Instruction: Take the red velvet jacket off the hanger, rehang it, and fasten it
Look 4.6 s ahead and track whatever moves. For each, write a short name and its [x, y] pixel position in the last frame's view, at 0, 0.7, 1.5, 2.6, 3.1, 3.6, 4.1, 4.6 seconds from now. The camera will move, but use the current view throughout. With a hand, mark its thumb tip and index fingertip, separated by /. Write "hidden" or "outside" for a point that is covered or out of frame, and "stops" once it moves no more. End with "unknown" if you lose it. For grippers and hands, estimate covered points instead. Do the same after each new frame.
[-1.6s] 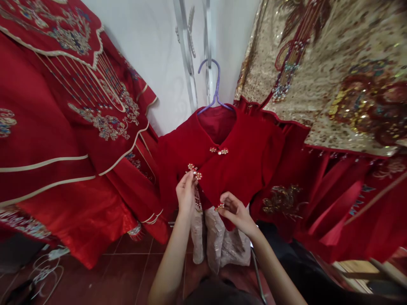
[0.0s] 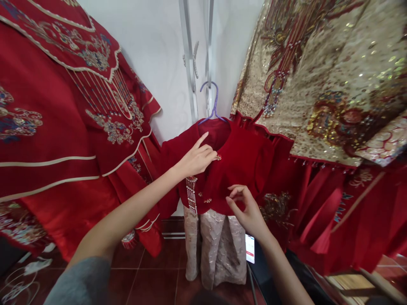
red velvet jacket: [216, 169] [212, 158] [160, 172] [175, 184] [166, 189] [161, 200] [193, 216] [184, 212]
pink brocade dress: [216, 244] [216, 244] [214, 208] [219, 211] [214, 208] [218, 222] [235, 229] [236, 233]
left hand: [217, 160]/[214, 163] [183, 148]/[180, 133] [160, 135]/[159, 136] [180, 142]/[181, 143] [161, 142]/[159, 141] [171, 167]/[172, 168] [200, 173]/[202, 175] [193, 176]/[195, 177]
right hand: [229, 197]/[232, 195] [231, 158]/[249, 146] [243, 136]/[248, 141] [260, 140]/[258, 139] [276, 142]/[275, 142] [284, 162]/[283, 162] [300, 154]/[299, 152] [311, 143]/[309, 141]

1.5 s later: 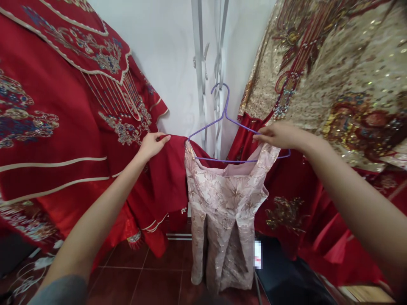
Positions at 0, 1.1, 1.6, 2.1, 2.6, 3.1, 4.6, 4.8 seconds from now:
red velvet jacket: [169, 174] [184, 187] [174, 191] [171, 202] [202, 220] [193, 215] [197, 230] [197, 233]
pink brocade dress: [223, 212] [228, 215] [223, 211] [227, 226] [245, 234] [247, 239] [237, 241] [236, 242]
purple wire hanger: [225, 127] [225, 127] [225, 127] [225, 127] [225, 127] [225, 127] [229, 136] [228, 136]
left hand: [169, 136]/[168, 137] [189, 144]/[190, 145] [169, 144]/[167, 143] [181, 169]/[182, 170] [209, 175]/[210, 178] [202, 178]/[204, 180] [210, 193]/[208, 194] [208, 195]/[205, 196]
right hand: [254, 138]/[258, 143] [272, 143]/[270, 141] [289, 145]/[288, 145] [299, 167]/[297, 166] [319, 158]/[316, 157] [331, 148]/[328, 145] [241, 187]/[243, 184] [223, 173]/[223, 172]

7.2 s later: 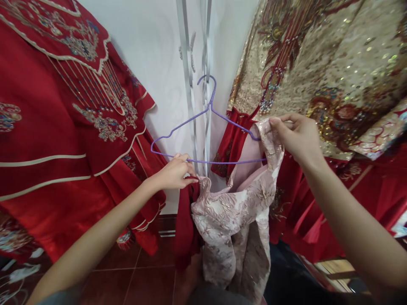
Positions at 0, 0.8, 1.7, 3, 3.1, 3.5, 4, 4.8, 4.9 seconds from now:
red velvet jacket: [186, 225] [185, 222] [172, 208] [156, 192] [156, 195] [155, 203] [153, 203] [174, 180] [171, 180]
pink brocade dress: [235, 220] [235, 224] [228, 223] [219, 212] [219, 211] [218, 217] [217, 215] [226, 208] [225, 208]
left hand: [198, 181]/[194, 182] [203, 185]/[202, 186] [172, 167]/[171, 168] [151, 150]/[150, 151] [150, 154]/[149, 155] [150, 155]/[150, 156] [147, 158]/[147, 159] [180, 133]/[178, 135] [174, 136]/[172, 137]
right hand: [274, 120]/[273, 125] [254, 130]/[259, 134] [250, 141]/[250, 142] [251, 134]/[256, 140] [249, 135]/[255, 141] [250, 135]/[255, 140] [248, 136]/[253, 142] [254, 133]/[259, 138] [251, 134]/[256, 140]

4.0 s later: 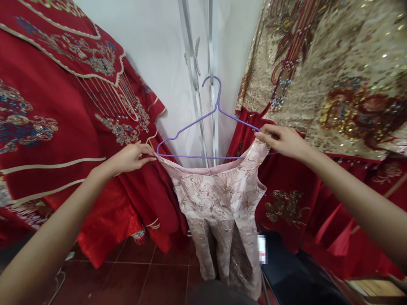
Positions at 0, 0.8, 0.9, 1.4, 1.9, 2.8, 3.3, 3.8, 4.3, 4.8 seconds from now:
red velvet jacket: [162, 202] [181, 180] [178, 180] [151, 181] [175, 172] [198, 148] [210, 148] [218, 146] [218, 140] [217, 149]
pink brocade dress: [221, 216] [230, 208] [230, 208] [223, 208] [222, 206] [216, 215] stops
left hand: [156, 159]/[157, 160] [185, 135]/[184, 137] [180, 138]/[179, 139] [145, 131]/[143, 134] [192, 128]/[193, 129] [191, 125]/[190, 128] [187, 123]/[185, 126] [183, 120]/[184, 126] [175, 125]/[176, 122] [174, 141]/[174, 138]
right hand: [255, 136]/[261, 141] [261, 133]/[267, 138] [258, 134]/[264, 139] [255, 134]/[261, 139] [260, 126]/[266, 141] [216, 149]/[218, 150] [247, 150]/[243, 150] [281, 144]/[282, 142] [290, 121]/[284, 114] [291, 141]/[291, 130]

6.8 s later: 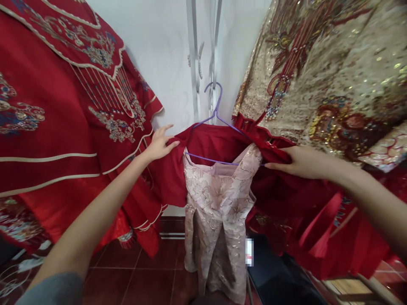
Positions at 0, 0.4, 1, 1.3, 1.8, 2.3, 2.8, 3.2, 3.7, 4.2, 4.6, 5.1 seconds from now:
red velvet jacket: [216, 148] [217, 150] [218, 158] [220, 162] [220, 167] stops
left hand: [179, 143]/[177, 143] [182, 152]/[178, 155] [185, 158]/[180, 160] [208, 152]/[203, 151] [214, 160]/[207, 154] [212, 161]/[214, 158] [219, 161]/[216, 159] [219, 160]/[217, 161] [218, 160]/[219, 166] [221, 158]/[219, 157] [220, 157]/[219, 156] [210, 155]/[217, 164]
right hand: [267, 164]/[275, 166] [249, 163]/[255, 173] [239, 170]/[242, 158] [233, 164]/[225, 153] [226, 157]/[222, 149] [220, 157]/[221, 152] [219, 157]/[221, 152] [219, 159]/[222, 150] [221, 161]/[221, 152] [223, 156]/[222, 149] [224, 156]/[223, 149] [237, 184]/[242, 174]

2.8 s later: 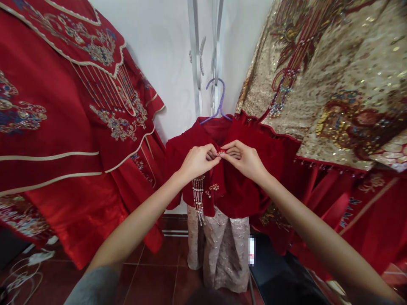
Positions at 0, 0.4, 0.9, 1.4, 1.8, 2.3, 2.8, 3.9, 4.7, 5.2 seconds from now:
left hand: [220, 159]/[217, 158] [220, 159]/[219, 160] [219, 159]/[220, 165] [222, 157]/[220, 156] [221, 156]/[220, 155] [211, 154]/[218, 163] [195, 170]/[213, 179] [199, 181]/[194, 175] [198, 179]/[195, 173] [196, 179]/[195, 174]
right hand: [220, 156]/[222, 151] [221, 158]/[223, 149] [222, 160]/[223, 151] [224, 155]/[224, 148] [225, 155]/[224, 148] [238, 184]/[243, 173] [202, 195]/[202, 178] [203, 177]/[205, 175] stops

